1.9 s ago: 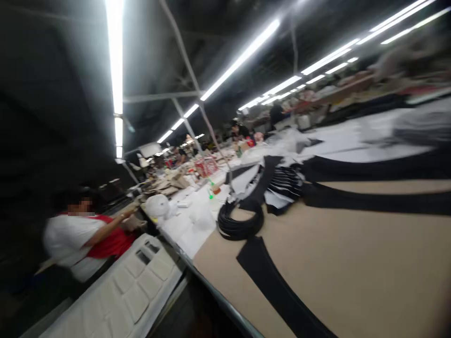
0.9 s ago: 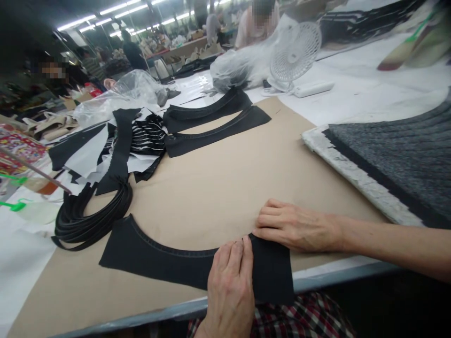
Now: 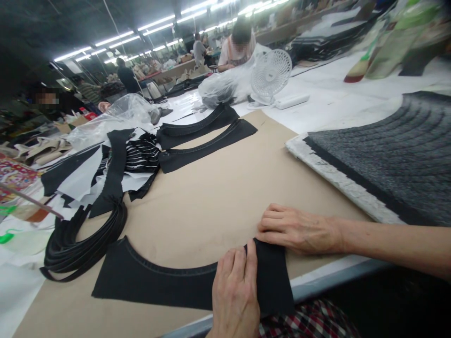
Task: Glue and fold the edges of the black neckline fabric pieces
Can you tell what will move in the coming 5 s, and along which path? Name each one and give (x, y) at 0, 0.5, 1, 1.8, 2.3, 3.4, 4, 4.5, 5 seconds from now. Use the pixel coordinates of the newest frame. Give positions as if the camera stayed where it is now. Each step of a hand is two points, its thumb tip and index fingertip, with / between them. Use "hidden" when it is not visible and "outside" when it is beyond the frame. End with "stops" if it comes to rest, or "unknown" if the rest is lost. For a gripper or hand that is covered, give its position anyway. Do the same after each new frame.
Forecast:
black curved neckline fabric piece: (197, 287) (197, 287) (197, 287) (197, 287) (197, 287) (197, 287) (167, 267) (206, 201) (201, 146)
left hand: (241, 271)/(251, 242) (241, 271)/(252, 239) (244, 265)/(256, 240) (242, 285)/(249, 255) (222, 287)/(232, 260) (196, 295)/(180, 265) (119, 263)/(116, 251) (146, 191)/(145, 198) (169, 154)/(163, 147)
right hand: (270, 240)/(261, 242) (273, 236)/(256, 240) (280, 240)/(261, 237) (269, 253)/(248, 250) (270, 253)/(244, 254) unknown

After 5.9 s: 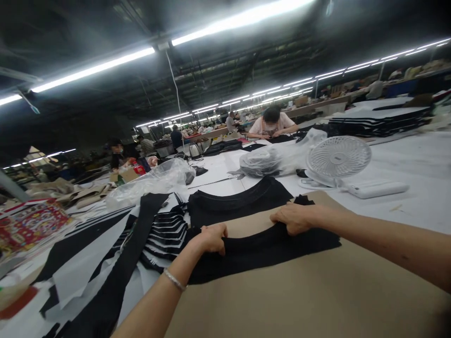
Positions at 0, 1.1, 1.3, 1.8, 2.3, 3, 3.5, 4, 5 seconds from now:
black curved neckline fabric piece: (250, 247) (241, 206) (239, 206) (235, 193) stops
left hand: (228, 247)/(224, 239) (237, 214)/(232, 200) (235, 213)/(231, 199) (277, 237)/(276, 221) unknown
right hand: (294, 229)/(280, 229) (253, 208)/(242, 200) (257, 205)/(243, 198) unknown

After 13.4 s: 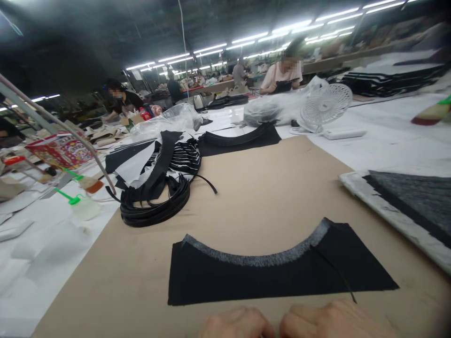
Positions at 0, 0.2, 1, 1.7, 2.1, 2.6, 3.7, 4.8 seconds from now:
thin black strip: hidden (283, 314) (274, 272) (272, 268) (270, 265) (270, 264) (268, 269) (270, 270)

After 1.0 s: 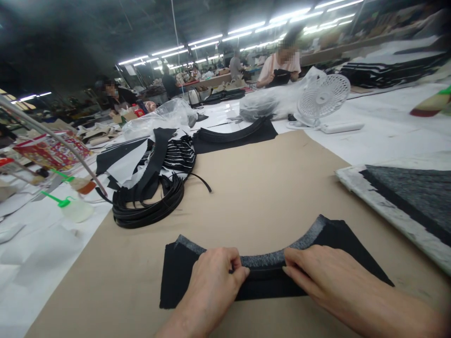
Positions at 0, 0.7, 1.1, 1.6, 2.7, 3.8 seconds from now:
thin black strip: (266, 273) (264, 269) (262, 266) (262, 264) (260, 269) (263, 270)
left hand: (243, 270)/(238, 280) (246, 265)/(240, 272) (243, 261)/(240, 269) (245, 276)/(259, 265) (242, 277)/(253, 264) (238, 288)/(255, 265)
right hand: (290, 263)/(295, 280) (284, 259)/(291, 272) (282, 259)/(287, 270) (290, 278)/(270, 265) (298, 282)/(271, 261) (301, 284)/(269, 262)

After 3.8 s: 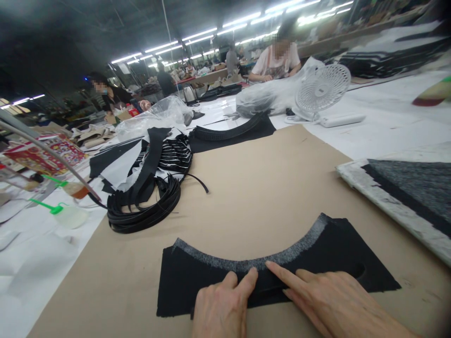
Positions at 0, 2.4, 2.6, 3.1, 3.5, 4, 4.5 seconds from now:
thin black strip: (262, 274) (283, 294) (265, 277) (254, 269) stops
left hand: (236, 295)/(254, 268) (248, 290)/(244, 303) (239, 271)/(229, 287) (225, 266)/(223, 277) stops
right hand: (302, 288)/(269, 265) (306, 279)/(334, 302) (293, 265)/(314, 285) (279, 258)/(291, 274) (278, 257)/(289, 275) stops

